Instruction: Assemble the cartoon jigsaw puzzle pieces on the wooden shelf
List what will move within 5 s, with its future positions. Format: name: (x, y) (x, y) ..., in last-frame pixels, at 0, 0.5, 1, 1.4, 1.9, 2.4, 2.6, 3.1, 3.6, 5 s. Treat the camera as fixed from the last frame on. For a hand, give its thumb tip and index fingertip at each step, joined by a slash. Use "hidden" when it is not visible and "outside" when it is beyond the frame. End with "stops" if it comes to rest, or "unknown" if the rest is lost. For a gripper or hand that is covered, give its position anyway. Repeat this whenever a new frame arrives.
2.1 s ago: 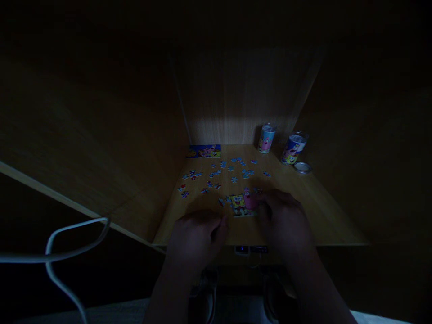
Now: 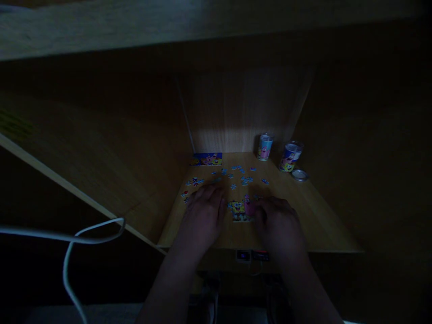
small blue patterned jigsaw piece: hidden hidden hidden (218, 181) (225, 213) (226, 213) (223, 210) (223, 209) (223, 209) (229, 205)
right hand: (260, 208)/(253, 210) (260, 207)/(253, 210) (261, 207)/(254, 211) (261, 207)/(253, 212) (260, 207)/(253, 211) (261, 208)/(254, 211) (275, 204)/(269, 201) (275, 202)/(270, 201) (270, 204)/(265, 203) (258, 208)/(252, 208)

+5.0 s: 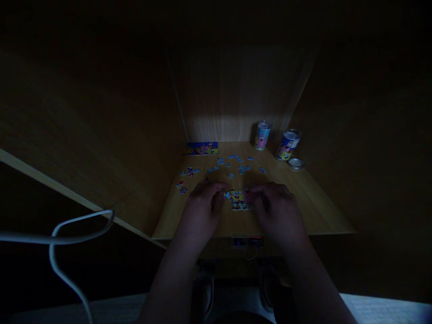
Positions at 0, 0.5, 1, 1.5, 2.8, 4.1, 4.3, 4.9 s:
left hand: (220, 194)/(229, 190) (239, 196)/(248, 195) (240, 209)/(247, 211) (240, 209)/(246, 213) (242, 208)/(249, 198) stops
right hand: (257, 196)/(251, 196) (249, 197)/(245, 196) (256, 192)/(253, 194) (255, 197)/(249, 197) (250, 199)/(239, 192) (265, 173)/(264, 175) (258, 166)/(262, 163) (251, 176)/(248, 174)

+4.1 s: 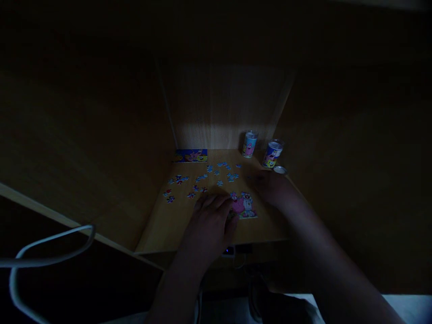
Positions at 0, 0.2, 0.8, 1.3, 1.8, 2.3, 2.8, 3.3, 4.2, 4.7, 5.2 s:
small light blue jigsaw piece: (232, 179) (232, 179) (232, 179) (236, 183) (239, 183) (237, 183) (231, 186) (224, 189) (221, 194) stops
left hand: (234, 217)/(238, 206) (232, 215)/(236, 208) (233, 218)/(238, 206) (233, 217)/(238, 208) (233, 216)/(238, 209) (246, 229)/(250, 223) (252, 233)/(255, 222) (259, 233)/(247, 211) (260, 232)/(249, 211) (259, 234)/(251, 212) (260, 234)/(252, 213)
right hand: (252, 180)/(252, 182) (246, 174)/(249, 171) (239, 184)/(236, 182) (239, 187)/(235, 184) (239, 186)/(235, 185) (237, 186)/(234, 182) (234, 191)/(231, 185) (225, 192)/(224, 190) (223, 196)/(221, 194) stops

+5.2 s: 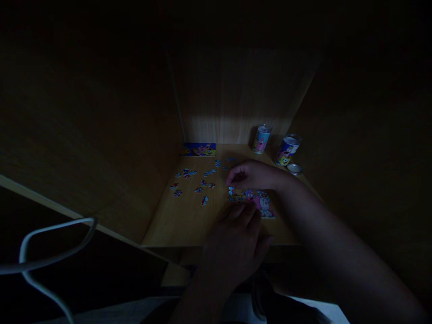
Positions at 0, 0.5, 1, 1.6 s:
right hand: (232, 190)/(227, 188) (234, 192)/(229, 189) (231, 191)/(227, 189) (237, 168)/(234, 169)

